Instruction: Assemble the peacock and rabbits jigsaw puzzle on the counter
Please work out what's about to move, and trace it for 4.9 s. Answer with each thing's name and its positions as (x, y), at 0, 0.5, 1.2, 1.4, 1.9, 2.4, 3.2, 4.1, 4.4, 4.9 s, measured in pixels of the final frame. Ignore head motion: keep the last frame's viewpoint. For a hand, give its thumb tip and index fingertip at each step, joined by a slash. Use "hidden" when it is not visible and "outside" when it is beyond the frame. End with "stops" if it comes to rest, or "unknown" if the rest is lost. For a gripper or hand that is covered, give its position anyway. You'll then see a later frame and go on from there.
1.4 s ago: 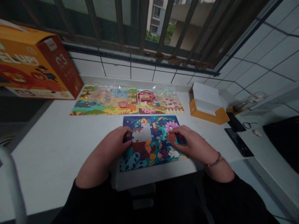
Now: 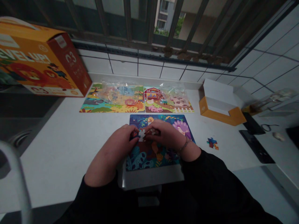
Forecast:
reddish-brown jigsaw piece: (148, 133) (146, 132) (142, 134) (142, 133) stops
blue and orange jigsaw piece: (213, 144) (213, 144) (213, 144) (213, 144) (213, 142) (214, 143) (206, 140) (154, 131) (153, 132) (153, 133)
right hand: (147, 137)/(146, 133) (145, 132)/(148, 128) (143, 135)/(144, 133) (144, 134)/(145, 136) (213, 145)/(211, 138) (212, 146)/(214, 146) (211, 139)/(209, 143) (157, 129)/(156, 128) (153, 135)/(156, 132) (152, 135)/(152, 135)

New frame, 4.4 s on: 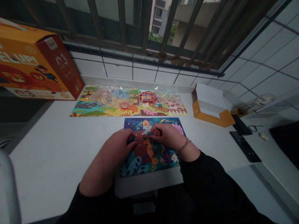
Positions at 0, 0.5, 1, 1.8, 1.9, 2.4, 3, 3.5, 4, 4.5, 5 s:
dark blue jigsaw piece: hidden hidden hidden (167, 144) (163, 135) (145, 130) (150, 131) (154, 123) (148, 129) stops
left hand: (133, 143)/(133, 140) (134, 141)/(133, 141) (142, 140)/(142, 133) (152, 149)/(148, 136) (152, 149)/(147, 137) (146, 149)/(145, 137) (147, 150)/(146, 139) (147, 150)/(146, 139) (147, 150)/(146, 137) (146, 148)/(143, 133) (144, 146)/(140, 132)
right hand: (148, 138)/(151, 136) (147, 139)/(147, 139) (144, 158)/(143, 138) (163, 149)/(161, 135) (159, 142)/(157, 130) (145, 135)/(143, 134) (149, 132)/(147, 130) (151, 123)/(153, 122) (148, 129)/(148, 127) (143, 132)/(142, 121) (147, 136)/(150, 122)

